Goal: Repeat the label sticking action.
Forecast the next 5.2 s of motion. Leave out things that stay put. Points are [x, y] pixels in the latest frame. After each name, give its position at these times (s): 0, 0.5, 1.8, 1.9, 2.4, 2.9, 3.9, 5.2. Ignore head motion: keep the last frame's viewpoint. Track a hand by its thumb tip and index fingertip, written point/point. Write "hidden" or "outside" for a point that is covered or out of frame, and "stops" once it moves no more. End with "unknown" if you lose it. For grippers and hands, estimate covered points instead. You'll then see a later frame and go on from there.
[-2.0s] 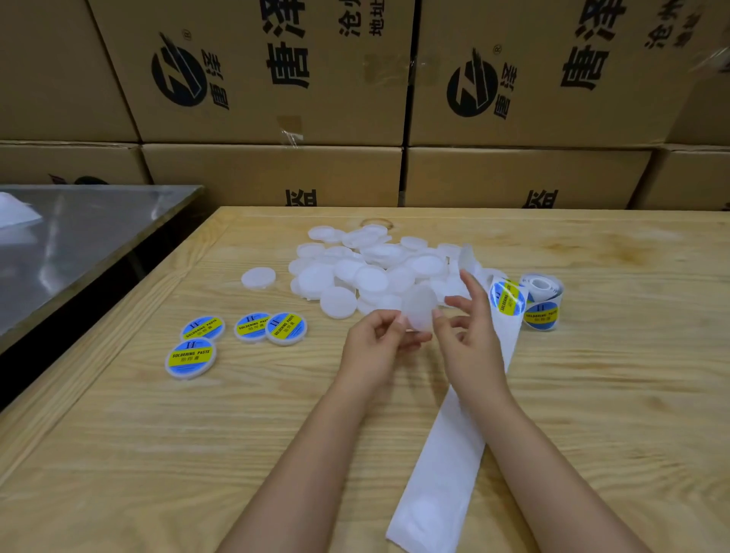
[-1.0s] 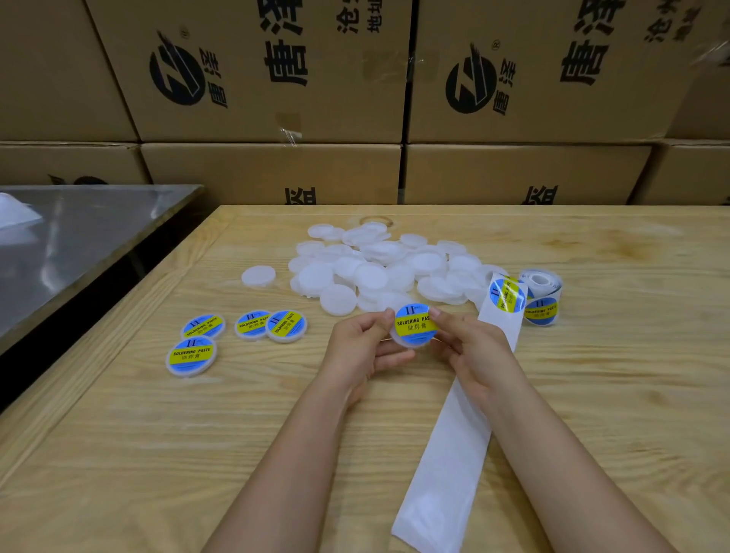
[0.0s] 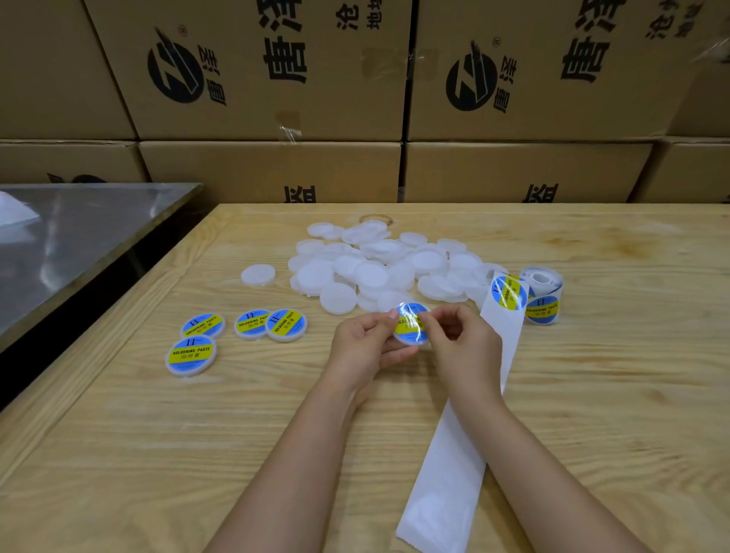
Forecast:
white plastic disc: [411, 325] [423, 327] [254, 313] [247, 316] [242, 336] stops
round blue and yellow label: [411, 324] [423, 326] [254, 312] [247, 314] [242, 335] stops
round blue and yellow label: [509, 292] [509, 292] [499, 302] [505, 297] [473, 307] [434, 336] [429, 346] [434, 295]
left hand: [398, 312]/[411, 320] [407, 314]/[422, 320] [224, 305]/[227, 308] [214, 312]/[213, 308] [349, 295]/[359, 280] [421, 343]/[433, 316] [419, 340]/[431, 329] [414, 334]/[410, 296]
right hand: [423, 314]/[427, 319] [429, 298]/[440, 314] [508, 297]/[536, 291] [505, 298]/[536, 295] [468, 332]/[471, 322] [436, 319]/[457, 319] [430, 333]/[434, 333] [443, 306]/[446, 304]

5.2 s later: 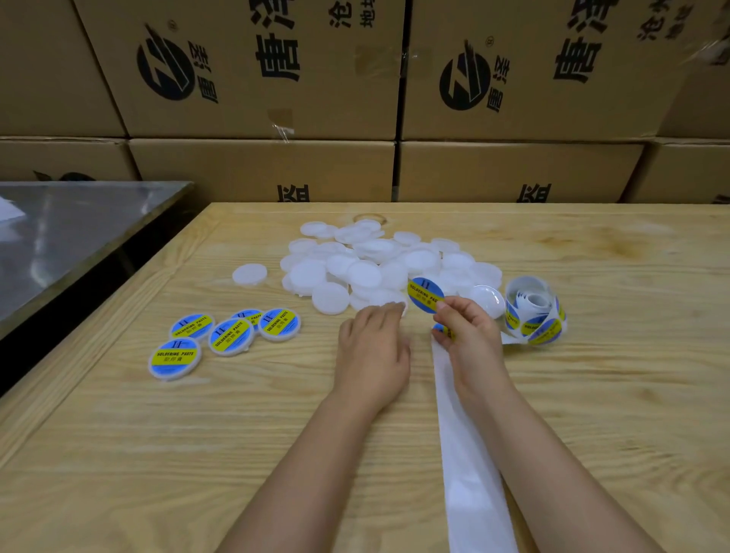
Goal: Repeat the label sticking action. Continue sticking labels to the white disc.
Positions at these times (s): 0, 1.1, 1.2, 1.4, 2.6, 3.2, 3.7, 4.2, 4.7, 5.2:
white plastic disc: [389, 302] [390, 329] [394, 334] [397, 325] [404, 321] [405, 316] [421, 324] [406, 307] [310, 293] [271, 324]
round blue and yellow label: [427, 294] [431, 261] [430, 266] [428, 267] [407, 318] [405, 314] [421, 323] [406, 305] [310, 292] [271, 323]
left hand: [407, 334]/[402, 296] [374, 317]/[372, 313] [373, 316]/[377, 311] [376, 308]/[386, 297] [387, 314]/[393, 313] [392, 313]/[396, 310] [402, 321]/[403, 318] [386, 303]/[391, 302] [287, 283]/[294, 279] [225, 304]/[206, 288]
right hand: [435, 306]/[438, 303] [418, 318]/[424, 273] [415, 317]/[422, 281] [412, 318]/[427, 281] [419, 306]/[421, 323] [419, 308]/[423, 311] [429, 293]/[433, 309] [397, 310]/[419, 292] [463, 288]/[458, 270] [580, 306]/[568, 288]

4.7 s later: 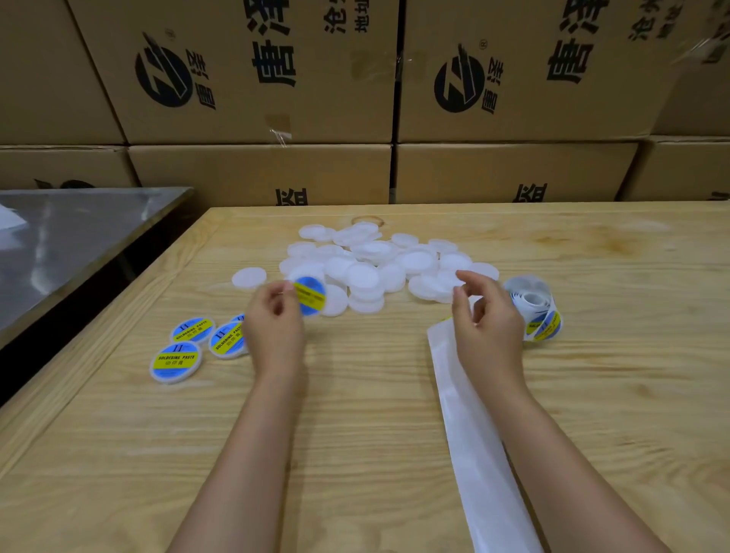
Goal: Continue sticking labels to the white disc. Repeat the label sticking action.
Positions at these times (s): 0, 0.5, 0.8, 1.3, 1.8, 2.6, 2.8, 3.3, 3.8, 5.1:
label roll with backing strip: [533, 308] [533, 308] [525, 304] [525, 302] [510, 311] [535, 299] [532, 296] [525, 293] [529, 297] [527, 302]
white plastic disc: [308, 295] [270, 327] [246, 346] stops
round blue and yellow label: [308, 294] [270, 325] [246, 345] stops
round blue and yellow label: hidden hidden hidden hidden hidden [491, 348] [500, 355] [491, 347] [466, 332] [438, 340]
round blue and yellow label: hidden hidden hidden hidden hidden hidden hidden [514, 316] [480, 302] [433, 301]
left hand: [286, 286]/[292, 282] [225, 308]/[206, 292] [442, 367]/[485, 325] [404, 331]/[407, 303] [363, 308]/[368, 304] [302, 306]/[251, 265] [376, 289]/[352, 243] [467, 369]/[486, 345] [444, 374]/[457, 298] [422, 316]/[446, 320]
right hand: [459, 288]/[454, 271] [574, 304]/[563, 286] [553, 326]/[550, 275] [547, 325]/[550, 292] [495, 329]/[468, 288] [511, 318]/[496, 328] [509, 319]/[498, 332] [526, 301]/[502, 287] [469, 321]/[470, 307] [445, 329]/[445, 327]

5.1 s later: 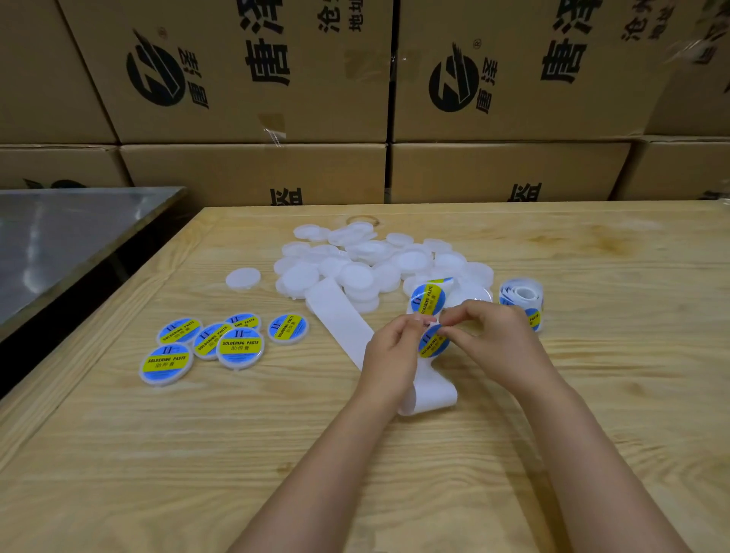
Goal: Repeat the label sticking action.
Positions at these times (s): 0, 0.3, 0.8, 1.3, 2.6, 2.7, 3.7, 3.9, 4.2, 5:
white plastic disc: [323, 300] [323, 300] [323, 300] [323, 300] [365, 325] [381, 329] [406, 327] [407, 327] [408, 331] [408, 334]
round blue and yellow label: [432, 340] [442, 323] [446, 251] [438, 272] [422, 275] [420, 276] [414, 319] [413, 325] [412, 329] [411, 333]
round blue and yellow label: [427, 301] [412, 295] [471, 368] stops
left hand: [417, 316]/[440, 320] [406, 320]/[420, 320] [473, 384]/[490, 387] [407, 363]/[418, 357] [383, 338]/[380, 290] [395, 349]/[396, 288] [386, 330]/[398, 320] stops
right hand: [440, 329]/[440, 327] [452, 318]/[462, 320] [463, 295]/[450, 273] [447, 317]/[440, 285] [433, 316]/[428, 288] [425, 321]/[423, 291] [425, 313]/[424, 323] [423, 316]/[423, 329] stops

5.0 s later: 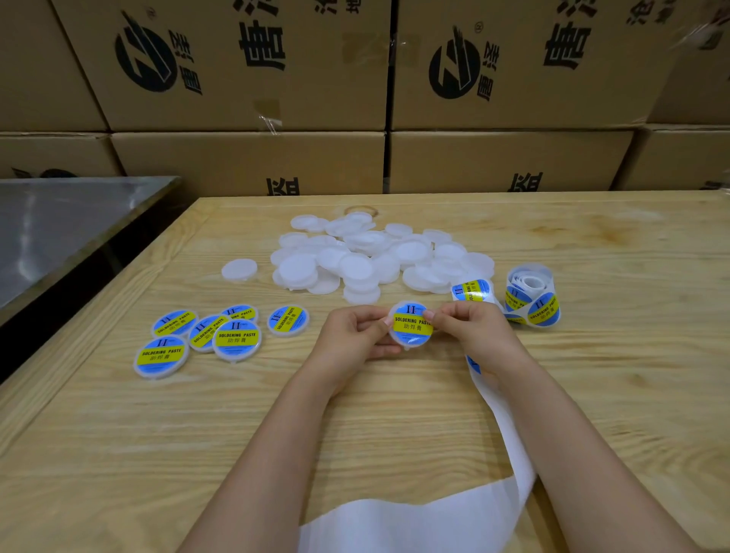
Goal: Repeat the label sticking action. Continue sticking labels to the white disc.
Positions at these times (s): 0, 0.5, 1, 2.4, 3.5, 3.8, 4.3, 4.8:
white plastic disc: [408, 325] [408, 327] [405, 320] [316, 297] [279, 317] stops
round blue and yellow label: [411, 324] [409, 326] [406, 317] [317, 295] [279, 316] stops
round blue and yellow label: [473, 364] [473, 364] [473, 364] [473, 364] [441, 353] [428, 354] [426, 352] [440, 290]
left hand: [391, 319]/[401, 316] [391, 322]/[402, 322] [391, 318]/[398, 317] [293, 286]/[298, 274] [427, 353]/[420, 317] [428, 353]/[417, 315] [433, 358]/[421, 322] [446, 377]/[426, 321]
right hand: [423, 312]/[426, 323] [419, 314]/[426, 323] [414, 308]/[422, 308] [472, 291]/[455, 292] [459, 322]/[441, 315] [428, 344]/[421, 322] [427, 338]/[426, 333] [454, 285]/[459, 287]

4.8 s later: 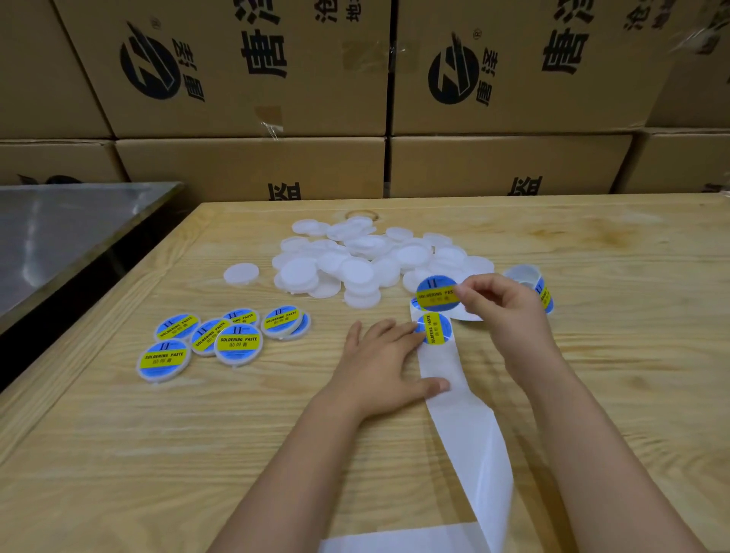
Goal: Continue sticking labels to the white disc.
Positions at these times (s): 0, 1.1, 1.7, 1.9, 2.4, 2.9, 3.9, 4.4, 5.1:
white plastic disc: [362, 298] [389, 323] [403, 327] [398, 319] [399, 321] [400, 321] [411, 328] [403, 322] [320, 293]
round blue and yellow label: [438, 293] [430, 281] [417, 272] [421, 279] [402, 316] [403, 319] [411, 327] [404, 319] [320, 293]
left hand: [446, 380]/[426, 325] [412, 332]/[380, 303] [383, 317]/[396, 317] [378, 314]/[389, 312] [380, 314]/[391, 311] [385, 315]/[393, 313] [393, 324]/[399, 321] [382, 313]/[389, 311] [297, 285]/[305, 282]
right hand: [453, 288]/[458, 291] [434, 300]/[441, 290] [413, 316]/[422, 280] [432, 294]/[437, 289] [418, 305]/[412, 311] [415, 305]/[416, 315] [411, 302]/[422, 314] [391, 326]/[407, 310] [428, 295]/[414, 294]

